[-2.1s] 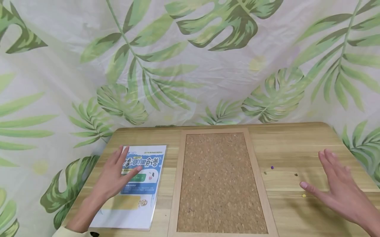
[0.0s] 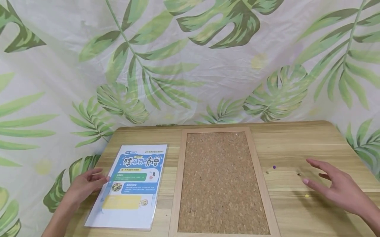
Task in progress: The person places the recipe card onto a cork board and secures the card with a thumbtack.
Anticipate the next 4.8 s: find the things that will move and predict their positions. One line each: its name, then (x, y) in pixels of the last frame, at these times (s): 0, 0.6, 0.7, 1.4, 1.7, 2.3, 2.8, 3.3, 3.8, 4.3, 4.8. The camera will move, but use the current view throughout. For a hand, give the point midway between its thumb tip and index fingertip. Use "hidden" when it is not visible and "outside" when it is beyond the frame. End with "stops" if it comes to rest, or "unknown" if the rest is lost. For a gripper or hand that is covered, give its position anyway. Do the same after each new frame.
left hand: (100, 171) (100, 176) (101, 177) (100, 182) (102, 182) (102, 184) (103, 181) (103, 178) stops
right hand: (296, 170) (297, 169) (298, 170) (295, 172) (293, 173) (291, 174) (291, 174) (290, 175) (289, 175) (288, 173) (286, 173)

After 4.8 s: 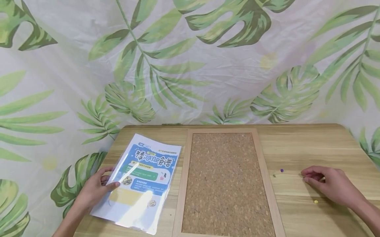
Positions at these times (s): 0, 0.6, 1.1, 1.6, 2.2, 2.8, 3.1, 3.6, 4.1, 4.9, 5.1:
laminated recipe card: (139, 182) (134, 170) (138, 164) (162, 166) (189, 174) (202, 173) (209, 174) (218, 175) (226, 181) stops
dark metallic thumbtack: (303, 176) (302, 175) (302, 175) (304, 175) (303, 176) (283, 169) (274, 168) (263, 163) (259, 162) (251, 159) (250, 158)
left hand: (112, 174) (102, 164) (102, 160) (127, 160) (155, 165) (167, 165) (173, 165) (184, 166) (191, 173) (188, 176) (188, 175)
right hand: (294, 176) (293, 174) (294, 173) (296, 174) (294, 174) (274, 168) (265, 166) (254, 161) (251, 161) (244, 158) (242, 158)

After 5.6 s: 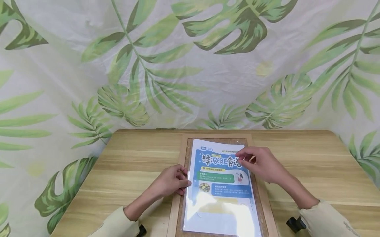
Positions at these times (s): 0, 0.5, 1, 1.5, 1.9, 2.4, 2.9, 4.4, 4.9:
dark metallic thumbtack: (237, 159) (223, 152) (209, 146) (200, 143) (197, 143) (195, 144) stops
right hand: (230, 159) (216, 151) (202, 144) (194, 142) (191, 141) (188, 142) stops

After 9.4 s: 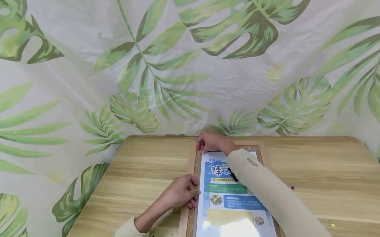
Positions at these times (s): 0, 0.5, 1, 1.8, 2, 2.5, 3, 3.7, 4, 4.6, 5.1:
right hand: (193, 151) (194, 151) (193, 151) (221, 142) (236, 144) (269, 149) (288, 161) (306, 185) (311, 196) (319, 212) (320, 220)

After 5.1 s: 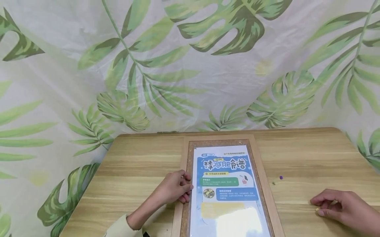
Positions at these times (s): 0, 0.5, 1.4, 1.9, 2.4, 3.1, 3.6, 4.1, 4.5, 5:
yellow thumbtack: (317, 210) (316, 209) (309, 199) (294, 185) (281, 176) (260, 161) (253, 154) (248, 149) (245, 147) (243, 146)
right hand: (306, 206) (306, 207) (299, 198) (284, 185) (272, 175) (251, 161) (244, 154) (240, 150) (236, 148) (235, 146)

